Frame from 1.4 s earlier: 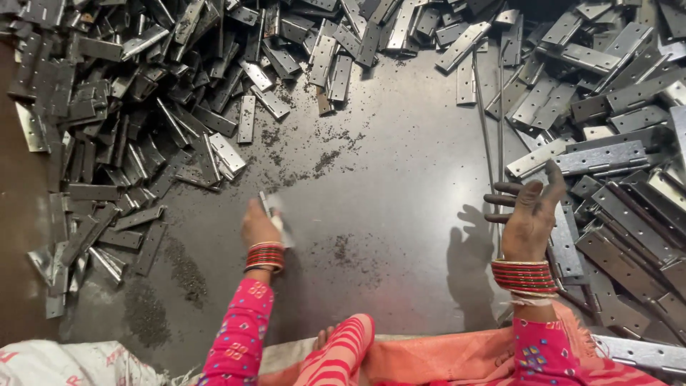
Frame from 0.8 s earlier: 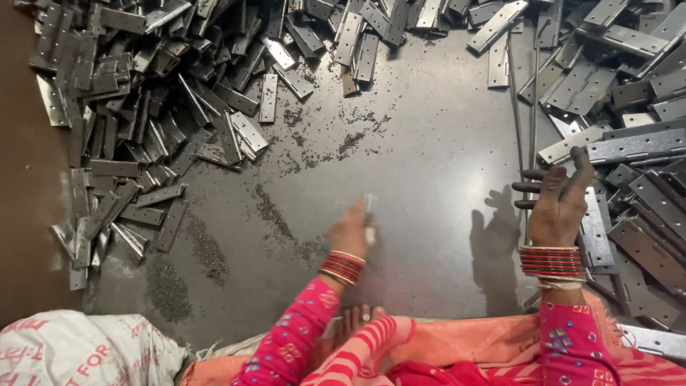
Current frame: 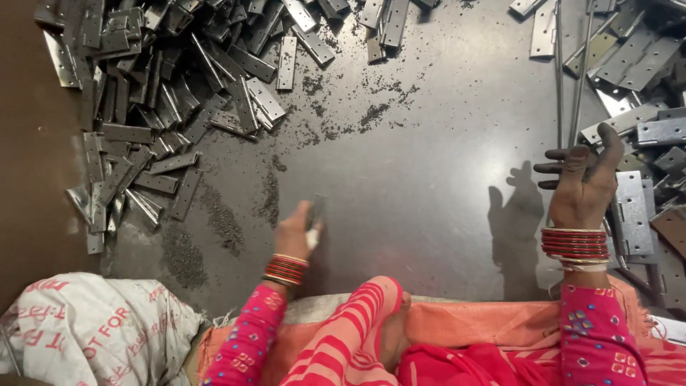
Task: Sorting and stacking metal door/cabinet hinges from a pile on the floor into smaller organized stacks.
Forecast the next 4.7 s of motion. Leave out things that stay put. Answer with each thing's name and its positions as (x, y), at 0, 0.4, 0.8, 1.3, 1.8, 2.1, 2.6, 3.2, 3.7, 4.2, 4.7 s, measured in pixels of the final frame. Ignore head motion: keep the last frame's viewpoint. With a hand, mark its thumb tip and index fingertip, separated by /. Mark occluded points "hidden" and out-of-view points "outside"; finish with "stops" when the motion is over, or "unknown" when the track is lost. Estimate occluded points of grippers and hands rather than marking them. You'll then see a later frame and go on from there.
steel hinge: (316, 214) (380, 205) (454, 138) (325, 120) (306, 156) (308, 154) (315, 158) (302, 173) (316, 175) (311, 200) (271, 202)
bunch of steel hinges: (251, 107) (251, 107) (251, 107) (245, 112) (253, 97) (211, 112) (214, 142) (252, 174) (293, 199) (298, 215) (288, 204)
left hand: (323, 222)/(317, 206) (374, 187)/(360, 184) (335, 195)/(331, 189) (225, 115)/(184, 123) (242, 106)/(211, 101) (217, 108)/(191, 106) (189, 142)/(172, 143) (225, 173)/(224, 176) (269, 205)/(257, 198) (275, 219)/(259, 210) (271, 218)/(245, 198)
right hand: (574, 147)/(595, 130) (383, 231)/(394, 197) (474, 139)/(479, 141) (339, 126)/(341, 121) (316, 170)/(315, 156) (319, 171)/(322, 155) (326, 171)/(336, 162) (299, 188)/(321, 172) (318, 173)/(331, 165) (319, 202)/(320, 191) (275, 210)/(270, 195)

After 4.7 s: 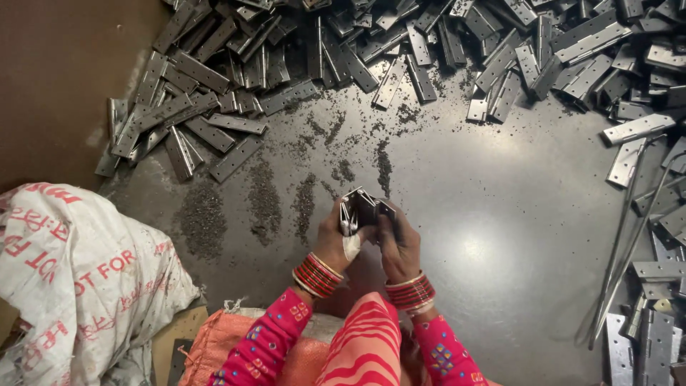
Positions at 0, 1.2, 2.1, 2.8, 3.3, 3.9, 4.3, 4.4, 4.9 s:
steel hinge: (382, 212) (424, 239) (451, 268) (461, 277) (453, 269) hidden hidden hidden hidden
bunch of steel hinges: (355, 212) (399, 234) (430, 224) (434, 237) (458, 249) (482, 269) (490, 271) (488, 271) (476, 269)
steel hinge: hidden hidden (375, 246) (375, 246) (375, 246) (406, 254) (404, 212) (401, 212) (391, 214)
left hand: (376, 227)/(360, 199) (394, 235)/(401, 220) (435, 226)/(426, 225) (434, 245)/(430, 235) (461, 245)/(453, 234) (393, 260)/(395, 247) (399, 226)/(397, 215) (389, 218)/(385, 206) (390, 213)/(391, 200)
right hand: (383, 221)/(383, 205) (416, 243)/(416, 229) (470, 236)/(455, 244) (475, 247)/(469, 251) (479, 247)/(455, 240) (475, 264)/(469, 255) (486, 261)/(479, 256) (488, 261)/(480, 256) (482, 257)/(470, 252)

